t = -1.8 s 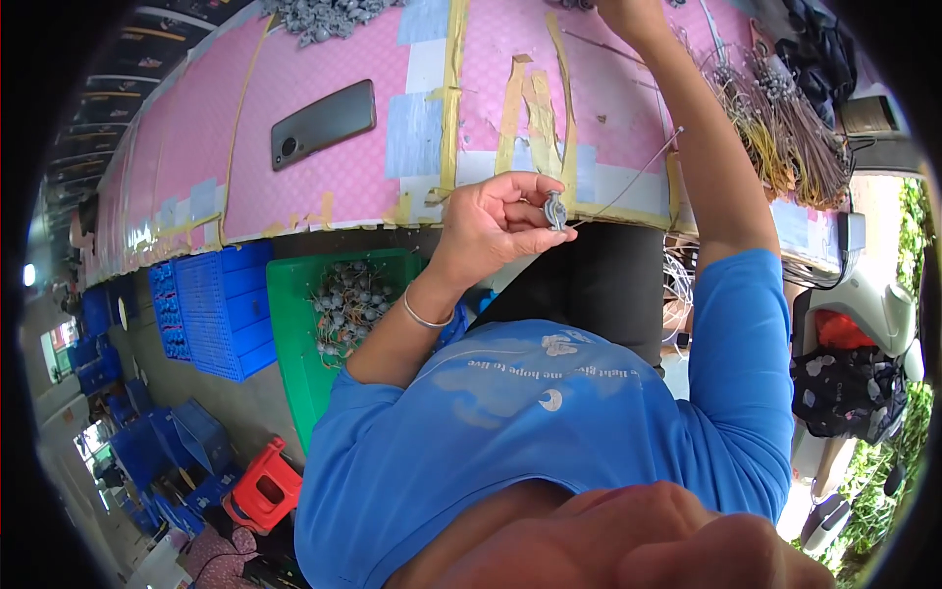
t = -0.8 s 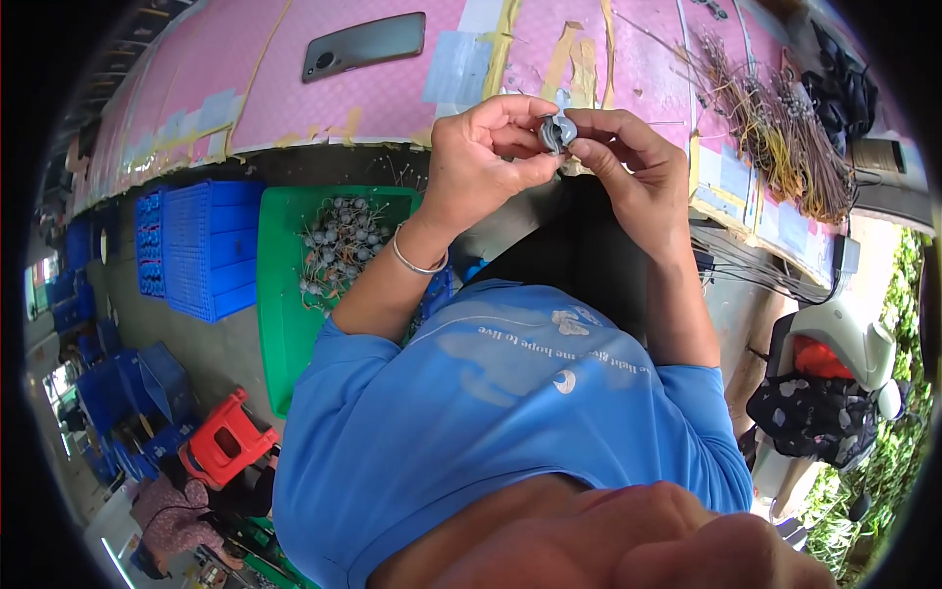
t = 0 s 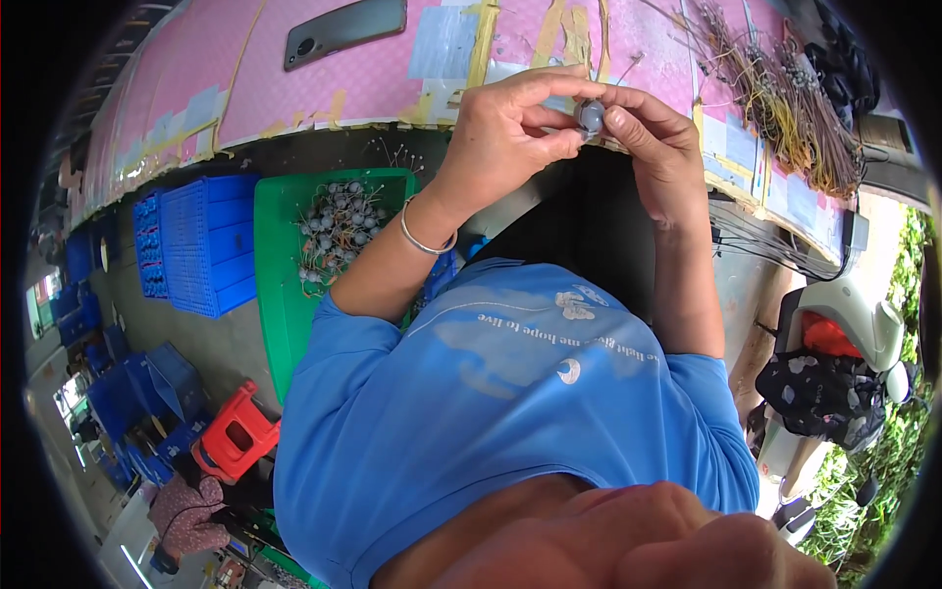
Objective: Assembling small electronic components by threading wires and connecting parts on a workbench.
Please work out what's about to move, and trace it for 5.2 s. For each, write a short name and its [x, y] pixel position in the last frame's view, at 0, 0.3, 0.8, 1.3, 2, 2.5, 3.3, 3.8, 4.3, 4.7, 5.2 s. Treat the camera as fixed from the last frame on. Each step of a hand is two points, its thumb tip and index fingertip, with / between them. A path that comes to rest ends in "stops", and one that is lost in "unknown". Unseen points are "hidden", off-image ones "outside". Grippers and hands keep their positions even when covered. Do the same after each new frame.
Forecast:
grey round plastic housing with wire: [590, 116] [601, 112] [567, 112] [540, 140] [341, 198] hidden hidden hidden hidden hidden hidden
grey domed plastic cap: [593, 115] [602, 109] [569, 109] [542, 138] [342, 196] hidden hidden hidden hidden hidden hidden
grey round plastic housing: hidden hidden hidden hidden hidden hidden hidden hidden [559, 46] [570, 95] [563, 91]
thin wire with connector: hidden hidden hidden hidden hidden hidden [683, 59] [668, 56] [639, 79] [592, 121] [591, 143]
left hand: [568, 131]/[588, 87] [588, 142]/[601, 88] [559, 127]/[557, 90] [529, 158]/[524, 132] [336, 221]/[326, 201] [453, 6]/outside outside outside [567, 56]/[572, 36] [572, 111]/[576, 75] [548, 84]/[568, 73]
right hand: [610, 113]/[595, 93] [619, 108]/[594, 85] [612, 99]/[598, 90] [564, 147]/[555, 115] [566, 116]/[554, 100] [695, 102]/[705, 110] [688, 66]/[697, 68] [670, 65]/[674, 65] [651, 84]/[648, 86] [598, 129]/[600, 132] [590, 151]/[595, 148]

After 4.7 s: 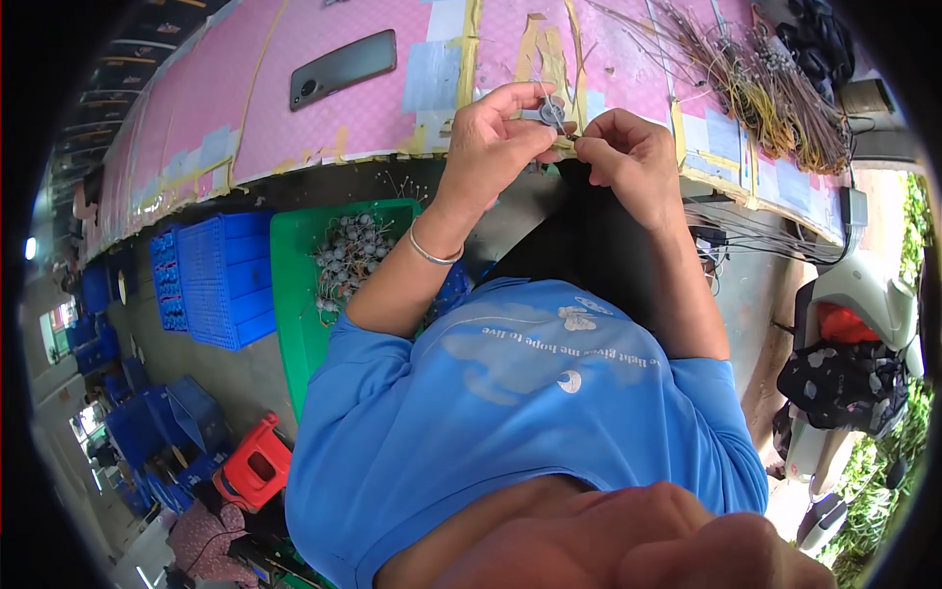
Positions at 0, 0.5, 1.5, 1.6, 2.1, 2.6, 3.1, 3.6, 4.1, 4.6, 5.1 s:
grey round plastic housing: [552, 113] [545, 110] [584, 147] [573, 144] [555, 131] [521, 119] [523, 131] [531, 138] [540, 143] [572, 131] [565, 117]
thin wire with connector: [575, 135] [577, 156] [602, 208] [605, 206] [586, 185] [575, 167] [558, 173] [565, 184] [579, 186] [594, 189] [567, 194]
grey domed plastic cap: hidden hidden hidden hidden hidden [504, 1] [532, 123] [540, 135] [545, 139] [575, 128] [566, 114]
left hand: [555, 128]/[556, 94] [530, 105]/[548, 92] [589, 170]/[589, 121] [577, 167]/[576, 114] [560, 154]/[557, 114] [531, 139]/[519, 100] [530, 155]/[519, 106] [534, 161]/[526, 121] [538, 153]/[537, 125] [567, 151]/[573, 103] [553, 132]/[548, 94]
right hand: [582, 143]/[585, 145] [577, 165]/[582, 161] [591, 112]/[578, 112] [577, 107]/[560, 108] outside [510, 3]/outside [548, 134]/[537, 115] [557, 146]/[547, 128] [556, 148]/[549, 131] [589, 122]/[565, 110] [578, 118]/[571, 94]

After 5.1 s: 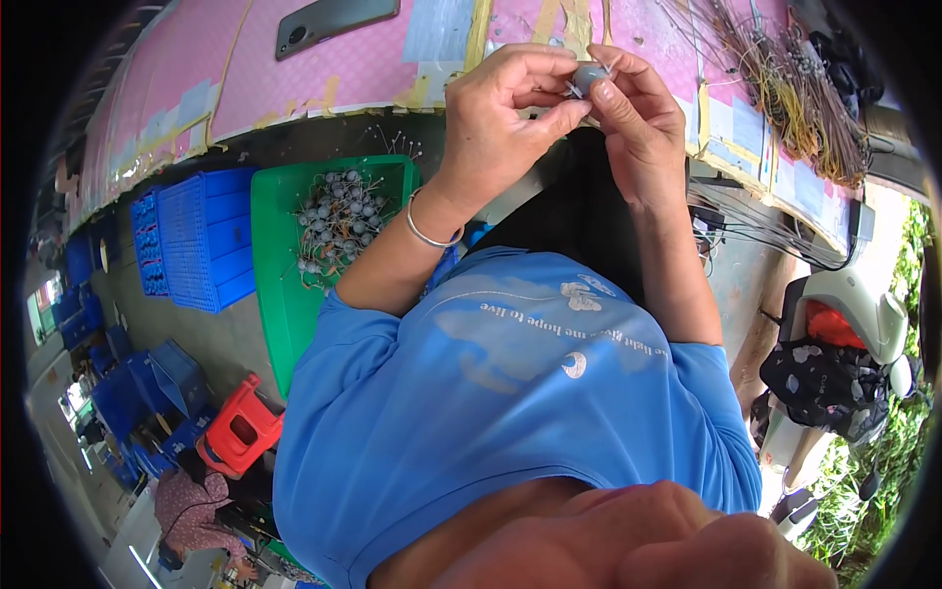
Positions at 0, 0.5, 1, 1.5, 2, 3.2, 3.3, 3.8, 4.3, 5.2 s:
grey round plastic housing: [589, 81] [541, 125] [399, 173] hidden hidden hidden hidden hidden hidden hidden
thin wire with connector: [585, 165] [553, 169] [421, 207] hidden hidden hidden hidden hidden hidden hidden
grey domed plastic cap: [590, 78] [543, 123] [400, 172] hidden hidden hidden hidden hidden hidden hidden
grey round plastic housing: hidden hidden hidden hidden hidden outside [515, 32] [530, 129] [557, 148] [633, 58]
thin wire with connector: hidden hidden hidden hidden hidden hidden hidden hidden [726, 60] [687, 61]
left hand: [573, 95]/[573, 54] [532, 139]/[530, 110] [392, 187]/[390, 167] [352, 184]/[334, 151] outside outside [515, 35]/[528, 15] [529, 140]/[545, 113] [560, 161]/[575, 137] [633, 71]/[641, 46]
right hand: [605, 84]/[597, 57] [563, 139]/[551, 106] [503, 159]/[484, 131] [789, 534]/[790, 479] [904, 367]/[893, 344] [731, 52]/[734, 49] [727, 42]/[728, 37] [753, 31]/[756, 30] [716, 63]/[728, 64] [669, 74]/[651, 80]

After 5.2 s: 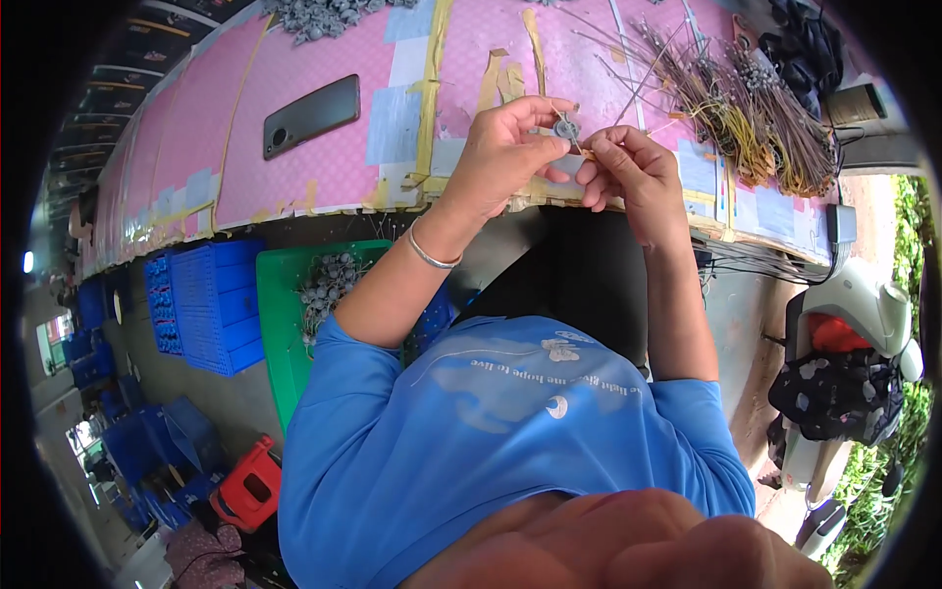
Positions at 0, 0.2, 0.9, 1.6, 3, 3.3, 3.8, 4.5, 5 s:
grey round plastic housing: [567, 130] [555, 133] [549, 206] [551, 189] [519, 152] [508, 160] [522, 193] [557, 178] [527, 196]
thin wire with connector: [618, 119] [606, 132] [572, 246] [614, 264] [567, 184] hidden hidden hidden [534, 244]
grey domed plastic cap: hidden hidden hidden hidden [549, 14] [519, 141] [527, 187] [560, 175] [528, 193]
left hand: [567, 144]/[575, 114] [554, 140]/[560, 110] [534, 192]/[556, 181] [548, 215]/[551, 165] [528, 171]/[519, 130] [517, 184]/[504, 135] [520, 206]/[522, 168] [559, 214]/[552, 149] [520, 222]/[507, 197]
right hand: [601, 139]/[586, 148] [592, 153]/[575, 158] [571, 154]/[546, 158] [558, 154]/[540, 155] [554, 19]/[555, 5] [529, 155]/[523, 126] [539, 202]/[532, 182] [568, 173]/[546, 155] [564, 173]/[553, 169]

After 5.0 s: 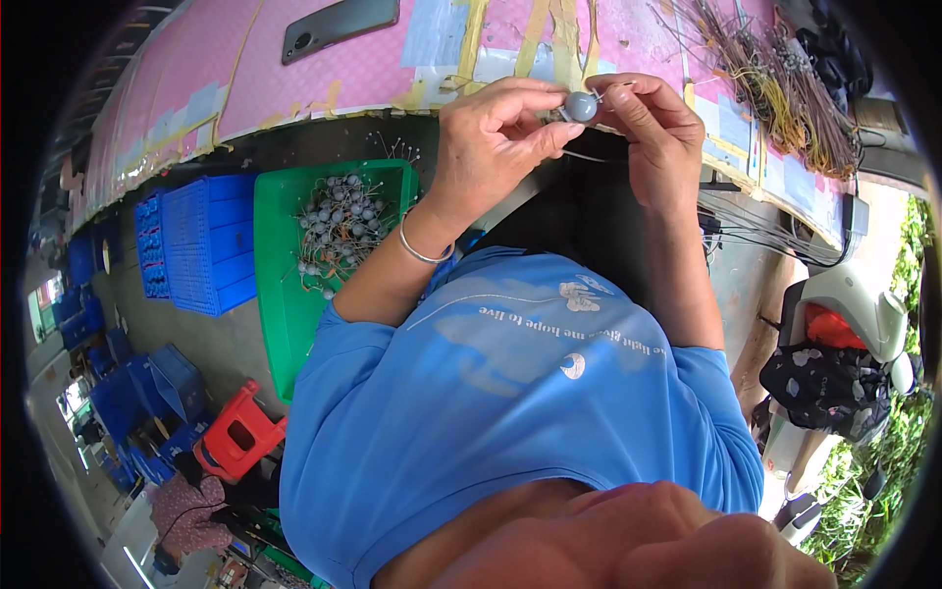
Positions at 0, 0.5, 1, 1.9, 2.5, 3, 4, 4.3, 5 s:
grey round plastic housing: hidden hidden hidden outside [609, 96] [586, 78] [614, 124] [588, 97] [581, 88]
thin wire with connector: hidden hidden [689, 48] [706, 59] [645, 69] [606, 119] [642, 176] [602, 176] [595, 157]
left hand: [571, 132]/[560, 105] [324, 205]/[312, 175] outside outside [608, 111]/[616, 81] [574, 73]/[590, 64] [608, 145]/[621, 103] [594, 118]/[598, 73] [581, 108]/[587, 73]
right hand: [620, 91]/[608, 87] [695, 69]/[698, 59] [723, 67]/[724, 55] [717, 67]/[725, 60] [647, 100]/[648, 82] [614, 131]/[623, 113] [621, 95]/[611, 92] [593, 63]/[581, 62] outside

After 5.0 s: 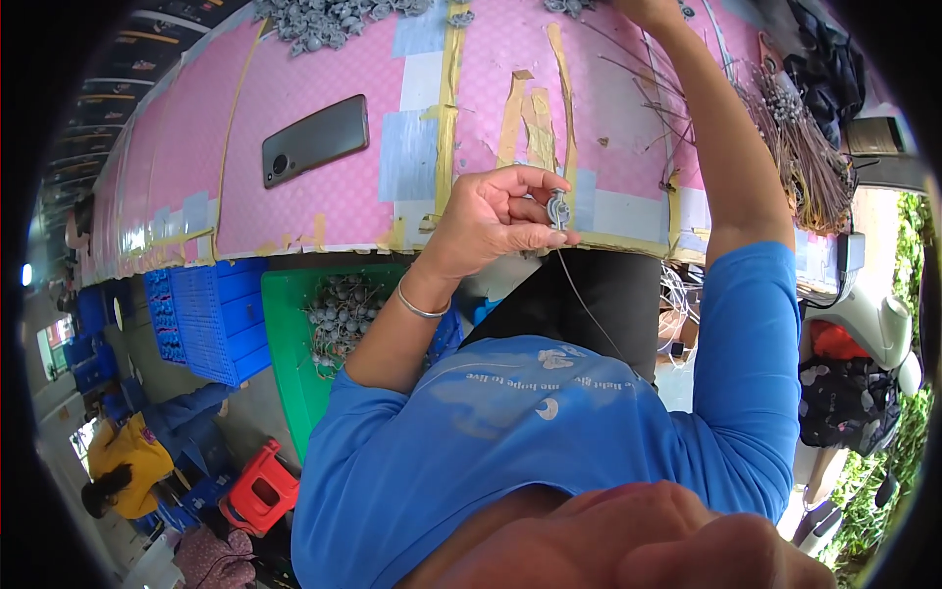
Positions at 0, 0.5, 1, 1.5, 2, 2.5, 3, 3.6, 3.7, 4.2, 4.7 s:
grey round plastic housing: [558, 211] [557, 210] [547, 198] [556, 234] [556, 238] [591, 240] [583, 240] [571, 268] [566, 276] [537, 296] [341, 340]
thin wire with connector: [574, 287] [572, 287] [576, 276] [586, 311] [568, 291] [574, 302] [580, 313] [563, 351] [560, 342] [515, 349] hidden
grey domed plastic cap: hidden [617, 17] [570, 53] [569, 229] [564, 234] [594, 237] [584, 237] [572, 267] [567, 274] [539, 295] [342, 338]
left hand: [558, 236]/[564, 190] [560, 236]/[564, 192] [551, 225]/[549, 178] [557, 257]/[553, 207] [555, 251]/[562, 218] [586, 267]/[591, 216] [575, 266]/[564, 238] [557, 293]/[549, 265] [557, 300]/[549, 269] [522, 312]/[526, 286] [337, 335]/[325, 315]
right hand: outside [619, 20]/[621, 19] [583, 63]/[582, 44] [582, 247]/[577, 220] [578, 246]/[573, 227] [606, 239]/[578, 222] [619, 228]/[610, 210] [587, 279]/[579, 247] [581, 289]/[576, 254] [571, 286]/[557, 270] [525, 305]/[507, 284]

